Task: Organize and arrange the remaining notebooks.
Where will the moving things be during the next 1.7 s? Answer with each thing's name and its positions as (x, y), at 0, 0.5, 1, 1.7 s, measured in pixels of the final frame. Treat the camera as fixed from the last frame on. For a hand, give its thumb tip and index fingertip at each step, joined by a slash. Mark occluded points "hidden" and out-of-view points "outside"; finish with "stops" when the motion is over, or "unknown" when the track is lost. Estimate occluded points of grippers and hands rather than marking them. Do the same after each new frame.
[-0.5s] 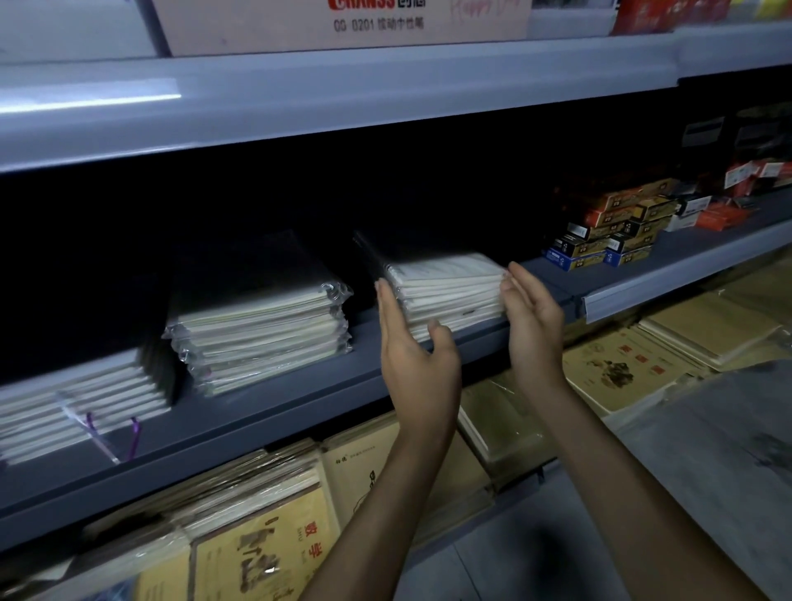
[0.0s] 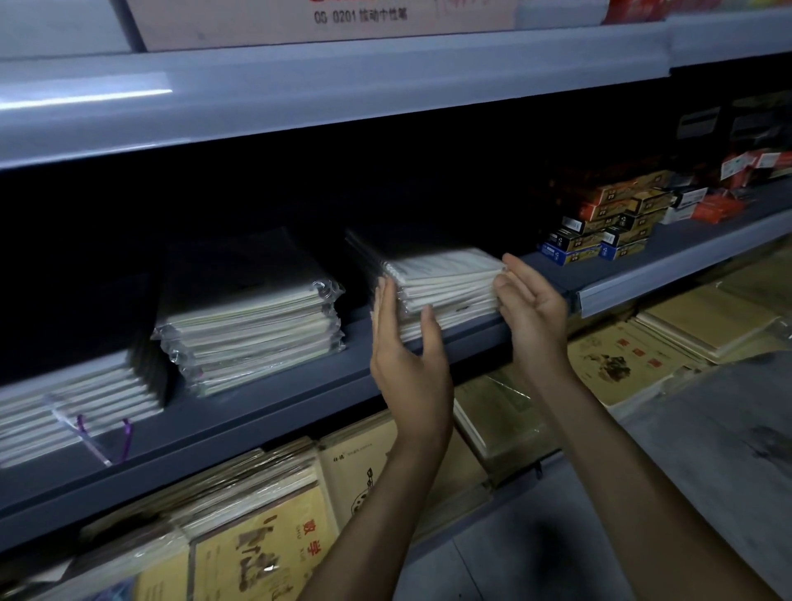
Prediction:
left hand: (425, 312)/(388, 281) (412, 308)/(387, 290) (404, 309)/(382, 286) (402, 322)/(369, 287)

